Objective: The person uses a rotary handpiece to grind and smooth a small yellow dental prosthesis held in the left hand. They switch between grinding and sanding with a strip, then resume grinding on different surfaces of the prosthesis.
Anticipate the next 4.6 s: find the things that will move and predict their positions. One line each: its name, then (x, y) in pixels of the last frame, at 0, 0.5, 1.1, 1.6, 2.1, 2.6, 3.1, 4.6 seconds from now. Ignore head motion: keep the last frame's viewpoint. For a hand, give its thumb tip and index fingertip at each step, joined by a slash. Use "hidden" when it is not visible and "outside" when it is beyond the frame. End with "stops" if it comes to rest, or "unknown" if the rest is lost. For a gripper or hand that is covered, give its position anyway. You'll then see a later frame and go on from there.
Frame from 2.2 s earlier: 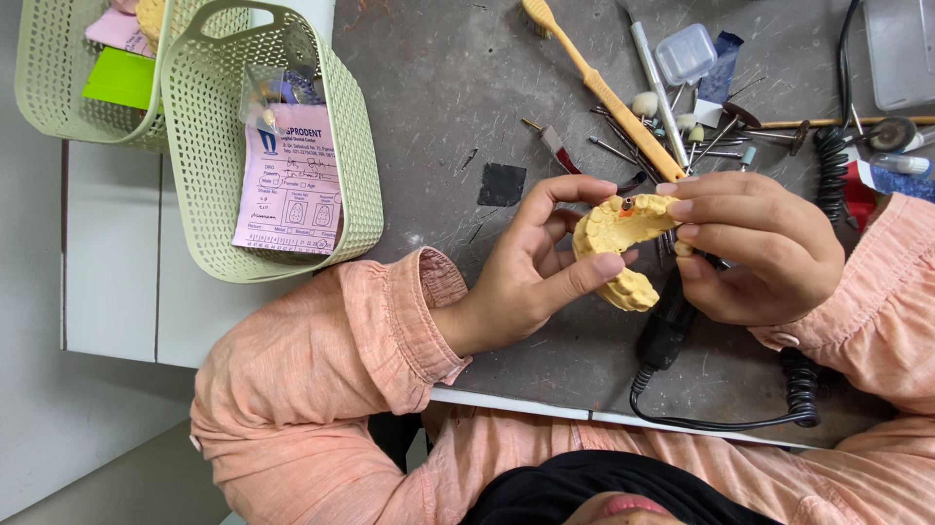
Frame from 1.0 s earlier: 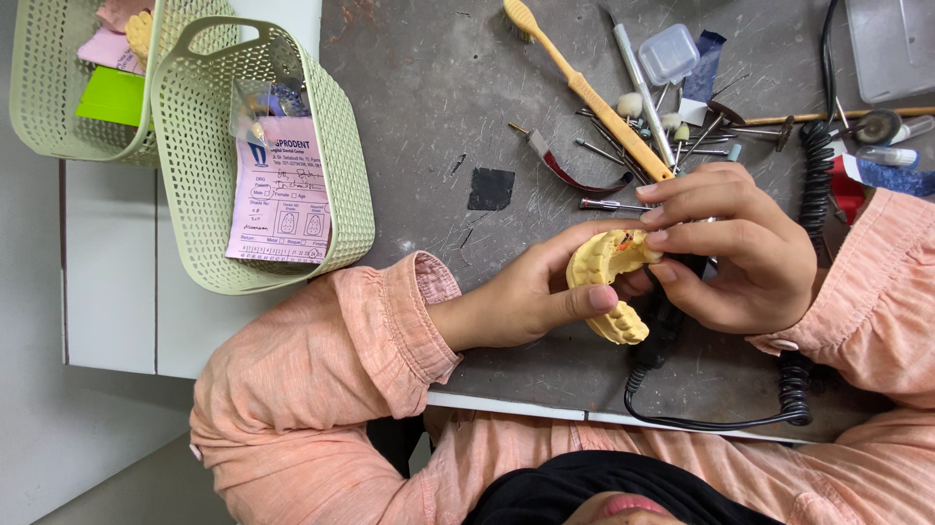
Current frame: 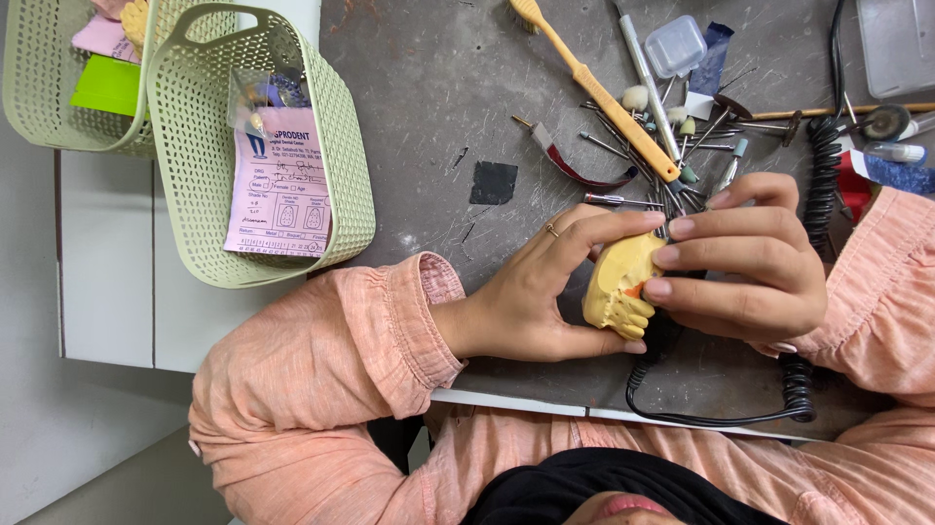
yellow dental cast: (619, 284) (628, 294) (630, 296) (631, 298) (625, 286) (600, 205) (585, 193) (585, 193)
small tooth crown: (651, 291) (657, 316) (653, 318) (655, 323) hidden hidden hidden hidden
black rotary handpiece: (676, 277) (676, 277) (676, 277) (676, 277) (676, 277) (676, 277) (676, 277) (840, 374)
red sanding strip with white end: (561, 165) (561, 165) (561, 165) (561, 165) (561, 165) (564, 93) (522, 43) (522, 43)
short brass-colored bur: (520, 121) (520, 121) (520, 121) (520, 121) (520, 121) (532, 108) (490, 103) (490, 103)
left hand: (634, 354)/(641, 224) (633, 340)/(658, 255) (628, 338)/(665, 262) (632, 348)/(666, 266) (640, 358)/(645, 226) (608, 235)/(605, 142) (619, 280)/(621, 257) (605, 252)/(616, 222)
right hand: (656, 298)/(658, 283) (667, 311)/(679, 316) (670, 315)/(670, 324) (658, 311)/(734, 329) (664, 294)/(661, 284) (660, 246)/(689, 240) (646, 260)/(620, 245) (700, 251)/(760, 245)

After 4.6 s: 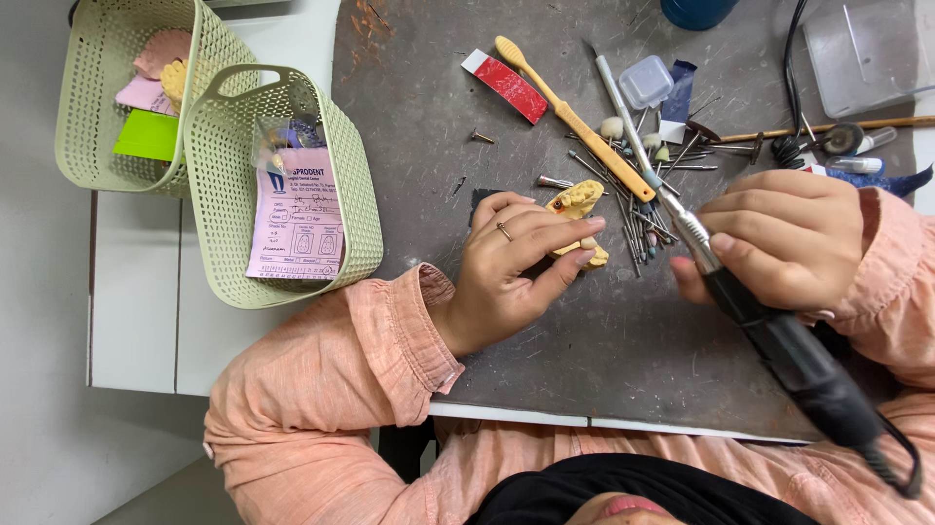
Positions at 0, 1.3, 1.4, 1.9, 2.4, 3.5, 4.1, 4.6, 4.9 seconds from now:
black rotary handpiece: (774, 335) (767, 295) (766, 296) (766, 293) (768, 300) (768, 290) (764, 310) (767, 287) (768, 287)
left hand: (588, 256)/(594, 228) (601, 288)/(580, 275) (600, 288)/(582, 274) (598, 284)/(581, 272) (597, 283)/(582, 270) (597, 285)/(583, 274) (596, 285)/(585, 272) (595, 285)/(595, 270) (597, 290)/(596, 278)
right hand: (676, 252)/(725, 243) (671, 293)/(664, 257) (670, 295)/(663, 259) (669, 291)/(663, 256) (668, 299)/(660, 264) (671, 284)/(669, 251) (666, 299)/(667, 262) (682, 282)/(683, 241) (685, 284)/(683, 244)

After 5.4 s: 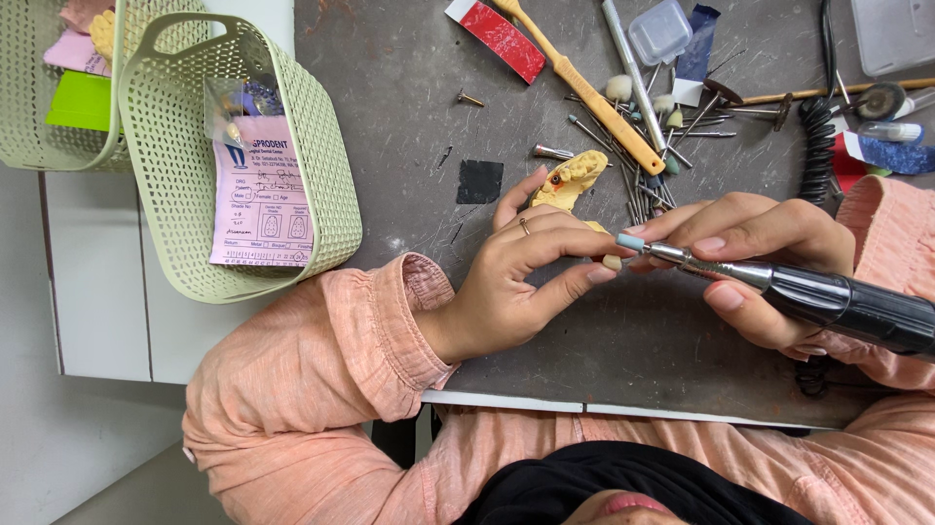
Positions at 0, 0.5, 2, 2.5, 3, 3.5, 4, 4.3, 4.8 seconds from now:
black rotary handpiece: (818, 298) (828, 306) (803, 323) (796, 323) (792, 327) (787, 328) (789, 323) (787, 330) (785, 336)
left hand: (607, 281)/(616, 257) (603, 268)/(622, 240) (597, 269)/(587, 190) (594, 269)/(585, 192) (596, 276)/(586, 201) stops
right hand: (717, 289)/(709, 243) (726, 294)/(726, 246) (692, 303)/(702, 256) (682, 298)/(693, 253) (680, 305)/(689, 263) (675, 308)/(682, 265) (678, 301)/(684, 259) (680, 307)/(686, 265) (672, 310)/(677, 270)

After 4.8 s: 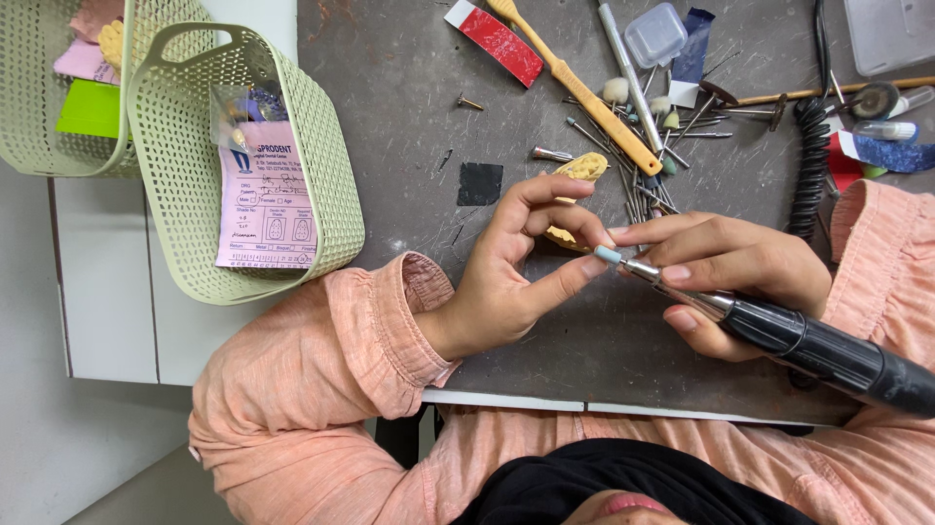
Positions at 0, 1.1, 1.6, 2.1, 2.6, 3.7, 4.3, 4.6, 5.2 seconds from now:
yellow dental cast: (573, 174) (573, 174) (573, 174) (573, 174) (573, 174) (573, 174) (573, 174) (573, 174) (556, 146)
black rotary handpiece: (782, 332) (786, 325) (781, 338) (775, 340) (778, 340) (810, 340) outside stops
left hand: (595, 269)/(579, 200) (593, 265)/(578, 197) (595, 267)/(581, 203) (594, 266)/(581, 202) (596, 266)/(582, 204) (606, 227)/(621, 215) (607, 216)/(607, 205) (576, 170)/(573, 158) (569, 159)/(566, 116)
right hand: (670, 308)/(674, 268) (677, 292)/(687, 255) (670, 305)/(677, 269) (666, 307)/(675, 269) (665, 308)/(671, 273) (775, 193)/(789, 210) (756, 224)/(763, 199) (747, 258)/(751, 251) (700, 241)/(704, 219)

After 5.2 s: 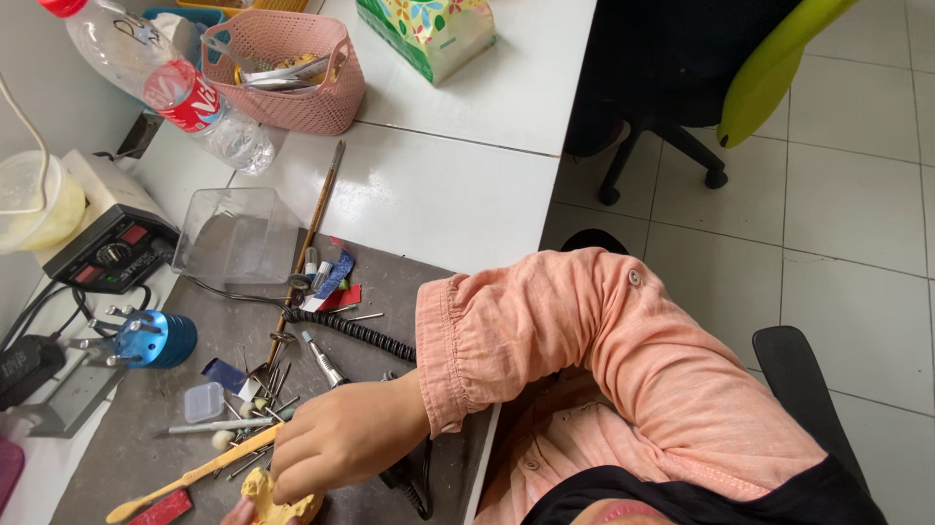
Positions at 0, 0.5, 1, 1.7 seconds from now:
yellow dental cast: (273, 503) (261, 510) (244, 491) (195, 524)
left hand: (299, 483)/(252, 492) (299, 485)/(226, 496) (288, 478)/(190, 483) outside/(158, 489)
right hand: (309, 490)/(285, 496) (275, 507)/(260, 499) (414, 451)/(391, 451) (285, 476)/(260, 482)

